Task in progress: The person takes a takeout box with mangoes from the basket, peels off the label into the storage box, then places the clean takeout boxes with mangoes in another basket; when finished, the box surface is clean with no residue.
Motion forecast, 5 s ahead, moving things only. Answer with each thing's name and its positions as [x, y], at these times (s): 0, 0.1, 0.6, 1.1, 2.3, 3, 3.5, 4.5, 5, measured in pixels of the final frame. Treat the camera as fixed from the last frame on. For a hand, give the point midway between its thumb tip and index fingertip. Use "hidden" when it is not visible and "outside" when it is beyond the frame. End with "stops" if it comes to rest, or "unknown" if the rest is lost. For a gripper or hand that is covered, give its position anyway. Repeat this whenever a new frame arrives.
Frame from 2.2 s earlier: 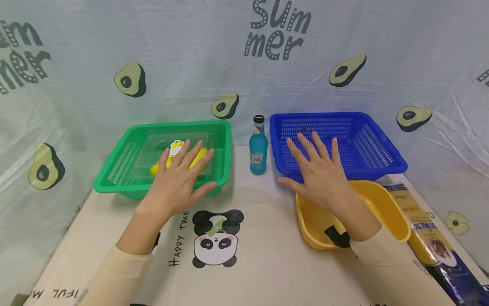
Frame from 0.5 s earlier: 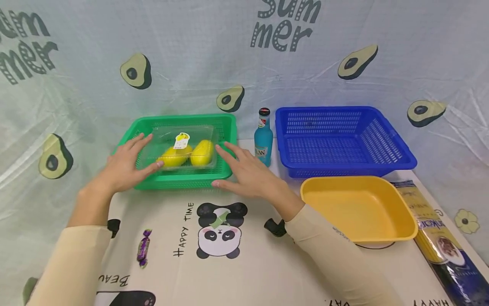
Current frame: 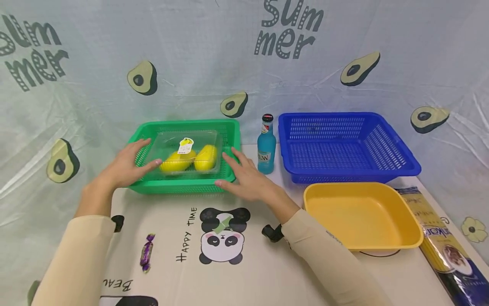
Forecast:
clear plastic takeout box with mangoes: [185, 153] [185, 153] [185, 153] [187, 152] [170, 137] [164, 153] [197, 167] [246, 203] [255, 229]
white and yellow sticker label: [186, 145] [186, 145] [186, 145] [186, 145] [178, 131] [169, 145] [201, 160] [247, 191] [256, 216]
left hand: [152, 149] [151, 149] [153, 150] [154, 148] [130, 124] [109, 144] [146, 160] [192, 203] [209, 229]
right hand: [216, 167] [217, 167] [216, 169] [222, 165] [222, 165] [230, 171] [251, 183] [295, 205] [300, 228]

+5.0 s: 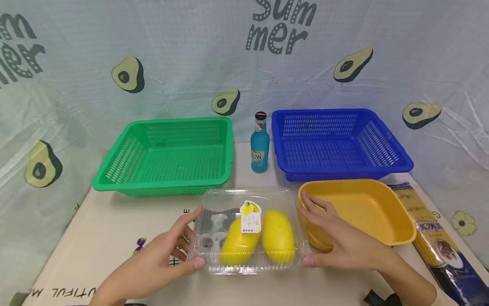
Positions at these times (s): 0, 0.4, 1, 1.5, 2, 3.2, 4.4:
left hand: [201, 233] [201, 236] [214, 239] stops
right hand: [295, 228] [289, 235] [284, 217] [258, 228] [252, 236] [252, 228] [248, 234]

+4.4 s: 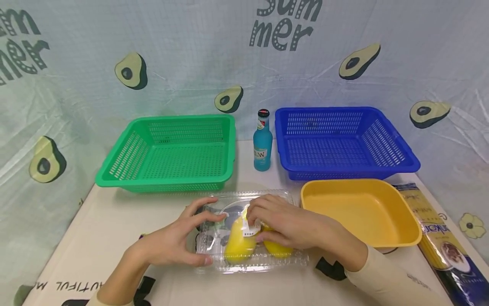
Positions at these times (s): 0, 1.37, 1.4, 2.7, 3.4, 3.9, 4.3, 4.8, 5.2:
white and yellow sticker label: [250, 222] [248, 220] [248, 220] [248, 213] [249, 209] [249, 208] [250, 207] [252, 205] [262, 181]
right hand: [249, 233] [251, 227] [251, 227] [251, 219] [255, 212] [255, 209] [256, 206] [257, 203] [271, 184]

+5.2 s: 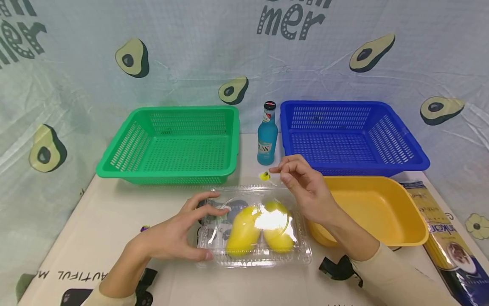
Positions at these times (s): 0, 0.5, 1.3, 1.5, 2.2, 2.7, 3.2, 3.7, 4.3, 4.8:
white and yellow sticker label: [267, 177] [288, 177] [340, 195] [341, 196] [340, 211] [341, 215] [341, 216] [348, 215] stops
right hand: [277, 181] [295, 183] [342, 194] [342, 196] [342, 213] [340, 221] [335, 216] [317, 209] [299, 216] [293, 226]

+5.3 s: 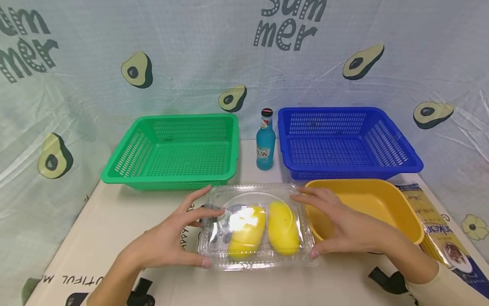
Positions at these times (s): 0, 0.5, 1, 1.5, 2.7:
clear plastic takeout box with mangoes: [258, 227] [282, 211] [322, 166] [345, 143] [336, 141]
left hand: [214, 235] [233, 224] [269, 177] [298, 149] [312, 145]
right hand: [298, 225] [331, 210] [373, 166] [393, 142] [360, 142]

